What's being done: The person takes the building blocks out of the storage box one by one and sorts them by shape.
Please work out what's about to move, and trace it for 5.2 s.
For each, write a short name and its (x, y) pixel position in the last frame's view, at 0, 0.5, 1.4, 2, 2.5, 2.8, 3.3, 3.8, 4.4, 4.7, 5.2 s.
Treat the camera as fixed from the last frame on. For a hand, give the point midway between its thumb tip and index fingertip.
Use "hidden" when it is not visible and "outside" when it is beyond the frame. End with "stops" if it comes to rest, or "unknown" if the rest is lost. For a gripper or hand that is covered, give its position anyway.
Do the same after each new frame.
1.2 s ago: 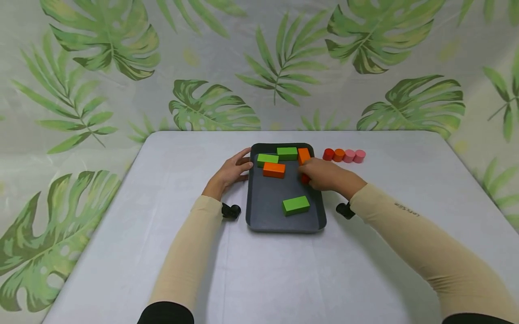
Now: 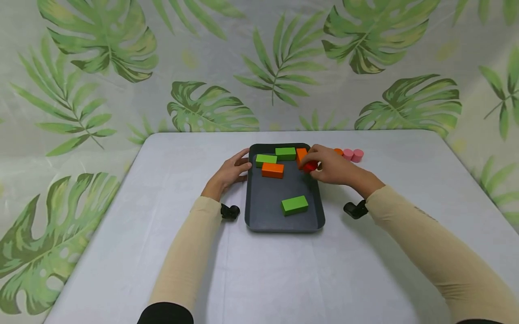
red cylinder block: (311, 167) (325, 162) (383, 148) (380, 155) (374, 155) (370, 155) stops
right hand: (309, 170) (325, 162) (382, 147) (381, 155) (374, 154) (371, 154) (369, 155) (368, 156) (369, 146) (363, 142) (323, 162)

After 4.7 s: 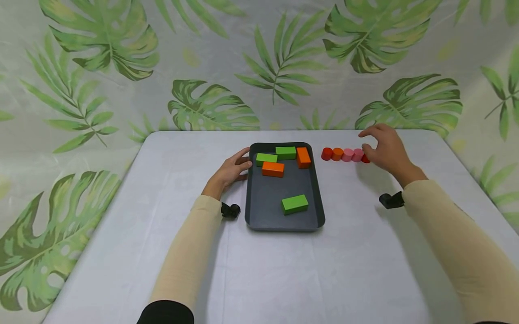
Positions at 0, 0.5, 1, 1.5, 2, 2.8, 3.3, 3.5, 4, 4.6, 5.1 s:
green rectangular block: (294, 204) (294, 204) (293, 205) (292, 207) (291, 204) (288, 207) (303, 183) (322, 169) (337, 169) (332, 170) (330, 170)
right hand: (363, 142) (323, 161) (295, 201) (293, 206) (289, 204) (289, 205) (305, 182) (324, 170) (338, 169) (333, 170) (332, 169)

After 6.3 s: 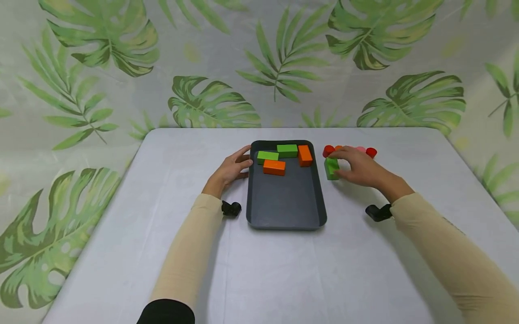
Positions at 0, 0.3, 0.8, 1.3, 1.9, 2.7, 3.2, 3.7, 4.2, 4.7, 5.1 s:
orange rectangular block: (274, 167) (274, 167) (274, 167) (272, 167) (274, 178) (274, 177) (274, 177) (284, 169) (332, 158) (353, 163) (349, 167)
right hand: (333, 165) (318, 162) (287, 164) (278, 170) (273, 179) (275, 174) (274, 175) (284, 169) (333, 159) (354, 162) (350, 164)

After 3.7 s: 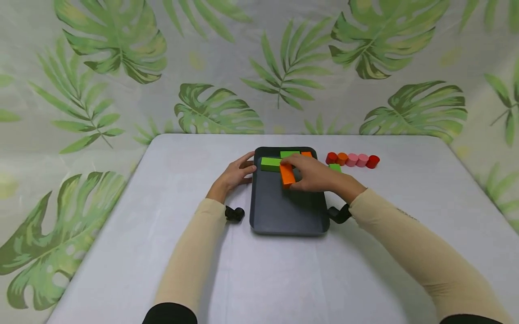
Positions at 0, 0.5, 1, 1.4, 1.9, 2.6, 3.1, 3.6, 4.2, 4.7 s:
orange rectangular block: (287, 175) (335, 165) (355, 170) (352, 174) (349, 175) stops
right hand: (287, 175) (335, 166) (356, 170) (353, 171) (349, 174) (347, 175) (347, 175) (347, 175) (351, 173) (324, 160)

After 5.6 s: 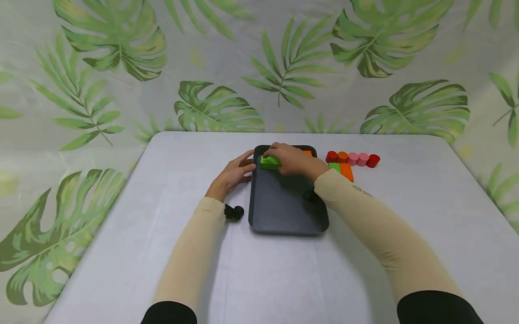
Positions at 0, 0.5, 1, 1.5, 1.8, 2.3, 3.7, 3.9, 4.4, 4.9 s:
green rectangular block: (270, 163) (269, 163) (269, 164) (268, 165) (268, 166) (268, 163) (353, 162) (364, 165) (368, 171) (362, 173)
right hand: (275, 162) (275, 164) (274, 165) (271, 164) (271, 164) (269, 162) (354, 163) (365, 166) (369, 170) (363, 171)

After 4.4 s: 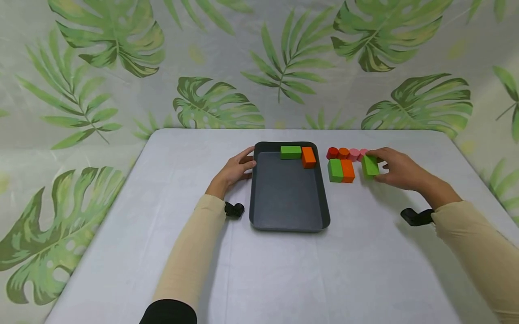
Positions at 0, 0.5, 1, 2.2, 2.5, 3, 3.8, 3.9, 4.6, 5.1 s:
green rectangular block: (370, 167) (363, 169) (361, 170) stops
right hand: (371, 166) (365, 167) (360, 169) (358, 171) (357, 167) (320, 154) (294, 152) (294, 152) (286, 155) (290, 157)

